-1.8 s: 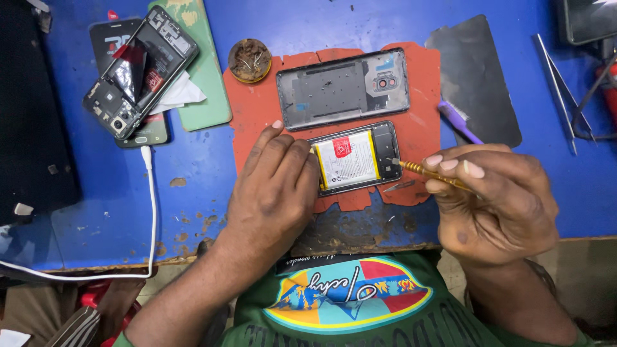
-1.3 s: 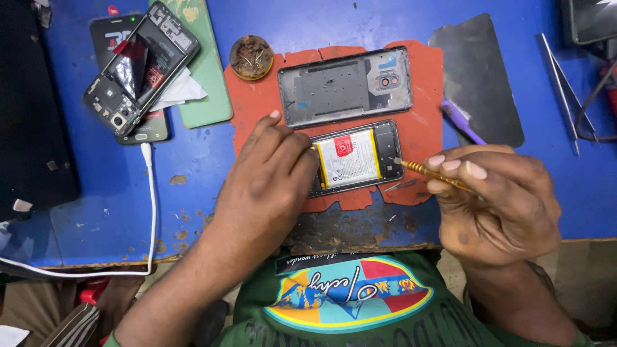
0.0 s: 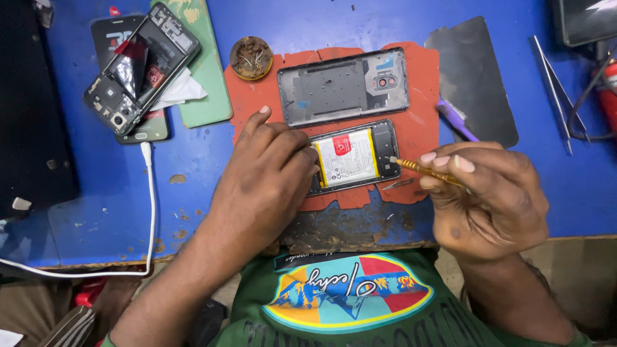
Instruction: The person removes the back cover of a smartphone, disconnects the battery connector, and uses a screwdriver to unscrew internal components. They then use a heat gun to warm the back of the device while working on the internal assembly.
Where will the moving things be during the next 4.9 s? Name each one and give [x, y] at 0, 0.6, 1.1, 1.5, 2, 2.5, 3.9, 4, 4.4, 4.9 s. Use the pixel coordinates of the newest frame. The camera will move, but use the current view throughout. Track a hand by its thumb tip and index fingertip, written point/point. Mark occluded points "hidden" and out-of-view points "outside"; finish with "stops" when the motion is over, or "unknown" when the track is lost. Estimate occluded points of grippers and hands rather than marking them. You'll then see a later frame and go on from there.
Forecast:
gold precision screwdriver: [430, 173] [414, 173] [430, 212] hidden hidden hidden hidden hidden hidden [343, 199]
small yellow and silver phone part: hidden hidden hidden hidden [310, 154] [309, 154] [303, 149] [298, 142] hidden hidden
left hand: [305, 171]/[310, 156] [310, 159]/[311, 148] [309, 151]/[304, 142] [307, 153]/[299, 142] [300, 167]/[307, 147] [306, 158]/[302, 148] [299, 143]/[293, 135] [294, 139]/[289, 132] [284, 112]/[279, 92] [278, 123]/[285, 109]
right hand: [424, 170]/[458, 157] [413, 172]/[436, 165] [414, 185]/[417, 181] [358, 195]/[336, 175] [355, 200]/[325, 171] [347, 199]/[317, 163] [344, 202]/[315, 163] [344, 202]/[316, 163] [344, 208]/[316, 165] [345, 195]/[319, 166]

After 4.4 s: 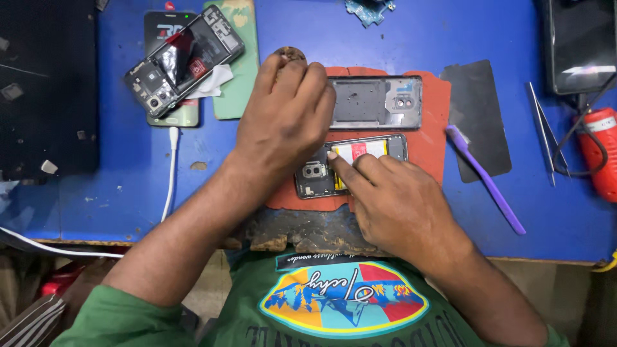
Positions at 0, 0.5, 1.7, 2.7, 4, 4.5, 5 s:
gold precision screwdriver: hidden [356, 193] [346, 169] [320, 168] [334, 154] [361, 161] [407, 143]
left hand: [314, 107]/[314, 88] [306, 117]/[314, 106] [299, 200]/[286, 139] [297, 202]/[302, 181] [304, 154]/[304, 140] [323, 162]/[328, 143] [298, 115]/[308, 106]
right hand: [354, 204]/[335, 160] [358, 191]/[339, 161] [351, 172]/[362, 153] [346, 173]/[314, 165] [357, 161]/[333, 146] [371, 155]/[369, 138] [400, 142]/[420, 121]

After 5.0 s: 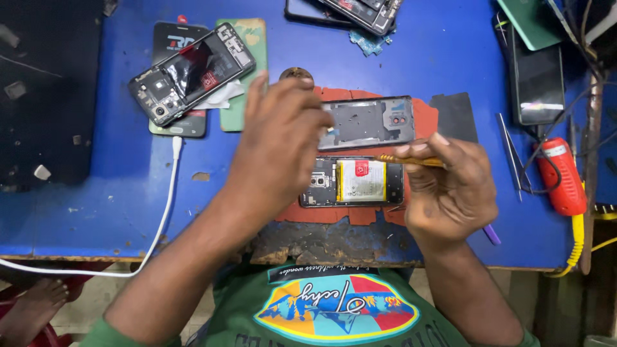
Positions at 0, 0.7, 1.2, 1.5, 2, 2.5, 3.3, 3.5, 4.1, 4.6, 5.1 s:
gold precision screwdriver: [415, 161] [345, 184] [327, 199] [330, 184] [329, 176] [329, 170] [468, 171] [476, 175] [437, 193] stops
left hand: [315, 133]/[327, 125] [274, 163]/[278, 159] [277, 167]/[280, 163] [275, 164]/[280, 158] [281, 165]/[284, 159] [285, 169]/[289, 162] [338, 144]/[340, 137] [352, 124]/[357, 117] [298, 193]/[302, 167] [311, 208]/[316, 148] [311, 208]/[314, 146]
right hand: [406, 161]/[429, 143] [354, 184]/[354, 168] [337, 207]/[320, 204] [343, 192]/[324, 181] [353, 185]/[330, 173] [347, 185]/[325, 176] [459, 169]/[496, 150] [465, 173]/[488, 144] [386, 229]/[368, 186] [363, 232]/[335, 192] [369, 222]/[338, 194]

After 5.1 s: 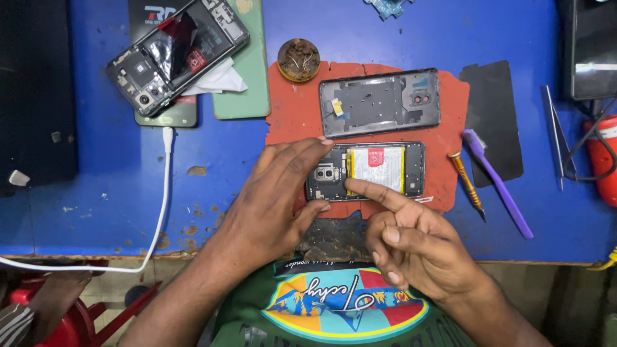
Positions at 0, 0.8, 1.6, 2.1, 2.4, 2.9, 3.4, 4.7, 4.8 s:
black motherboard cover plate: [326, 173] [326, 173] [318, 183] [307, 181] [303, 185] [295, 185] [289, 183] [280, 132] [280, 129]
left hand: [324, 208]/[326, 142] [322, 211]/[319, 140] [316, 213]/[325, 145] [311, 216]/[308, 155] [293, 211]/[303, 154] [282, 211]/[298, 150] [294, 215]/[290, 147] [276, 167]/[277, 109] [273, 166]/[278, 111]
right hand: [390, 226]/[354, 188] [392, 228]/[354, 190] [381, 232]/[346, 192] [361, 214]/[369, 169] [362, 214]/[371, 164] [366, 217]/[374, 167] [366, 218]/[375, 168] [362, 222]/[369, 170] [366, 221]/[374, 174]

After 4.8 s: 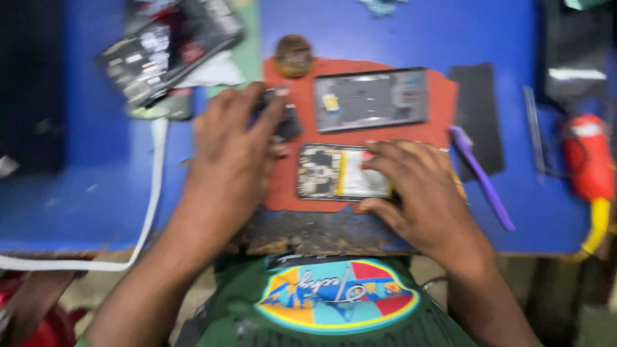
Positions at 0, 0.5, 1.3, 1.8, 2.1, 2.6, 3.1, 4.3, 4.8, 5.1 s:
opened smartphone with exposed battery: [355, 173] [367, 167] [362, 164] stops
red tool with thin metal shaft: [588, 157] [605, 144] [527, 197] [482, 227] [447, 209] [432, 208] [417, 207] [407, 206] [387, 207] [376, 210]
left hand: [272, 152]/[281, 96] [320, 198]/[328, 138] [322, 206]/[317, 150] [326, 208]/[316, 172] [325, 208]/[314, 176] [324, 208]/[316, 178] [324, 209]/[315, 178] [323, 209]/[312, 177] [320, 211]/[310, 173] [320, 211]/[305, 166]
right hand: [362, 210]/[371, 163] [609, 156]/outside [591, 203]/outside [462, 233]/[492, 202] [426, 211]/[450, 186] [418, 213]/[436, 187] [404, 214]/[424, 187] [395, 212]/[412, 185] [379, 216]/[392, 183] [368, 223]/[382, 186]

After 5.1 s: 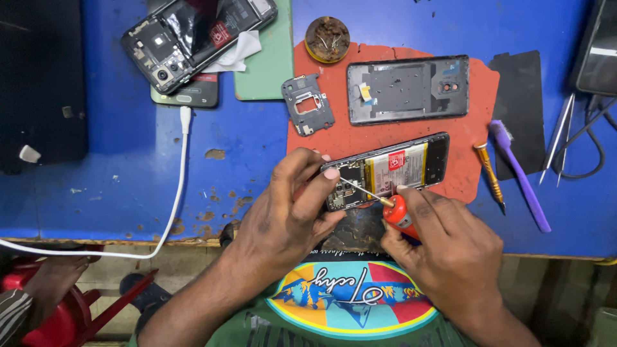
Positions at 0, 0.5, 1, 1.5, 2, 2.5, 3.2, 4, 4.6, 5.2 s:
opened smartphone with exposed battery: [386, 173] [380, 171] [378, 171] [376, 169] [372, 169] [370, 173] [374, 174] stops
red tool with thin metal shaft: [400, 216] [396, 219] [397, 223] [399, 227] [400, 231] [405, 229] [408, 228] [405, 229] [403, 231] [400, 232]
left hand: [340, 215]/[331, 173] [339, 217]/[323, 166] [339, 217]/[319, 166] [339, 215]/[316, 161] [337, 211]/[313, 156] [335, 215]/[317, 156] [335, 220]/[318, 164] stops
right hand: [389, 227]/[407, 190] [385, 233]/[402, 193] [389, 234]/[402, 197] [390, 243]/[403, 202] [394, 246]/[407, 209] [400, 239]/[408, 209] [403, 238]/[413, 208] [398, 241]/[411, 209] stops

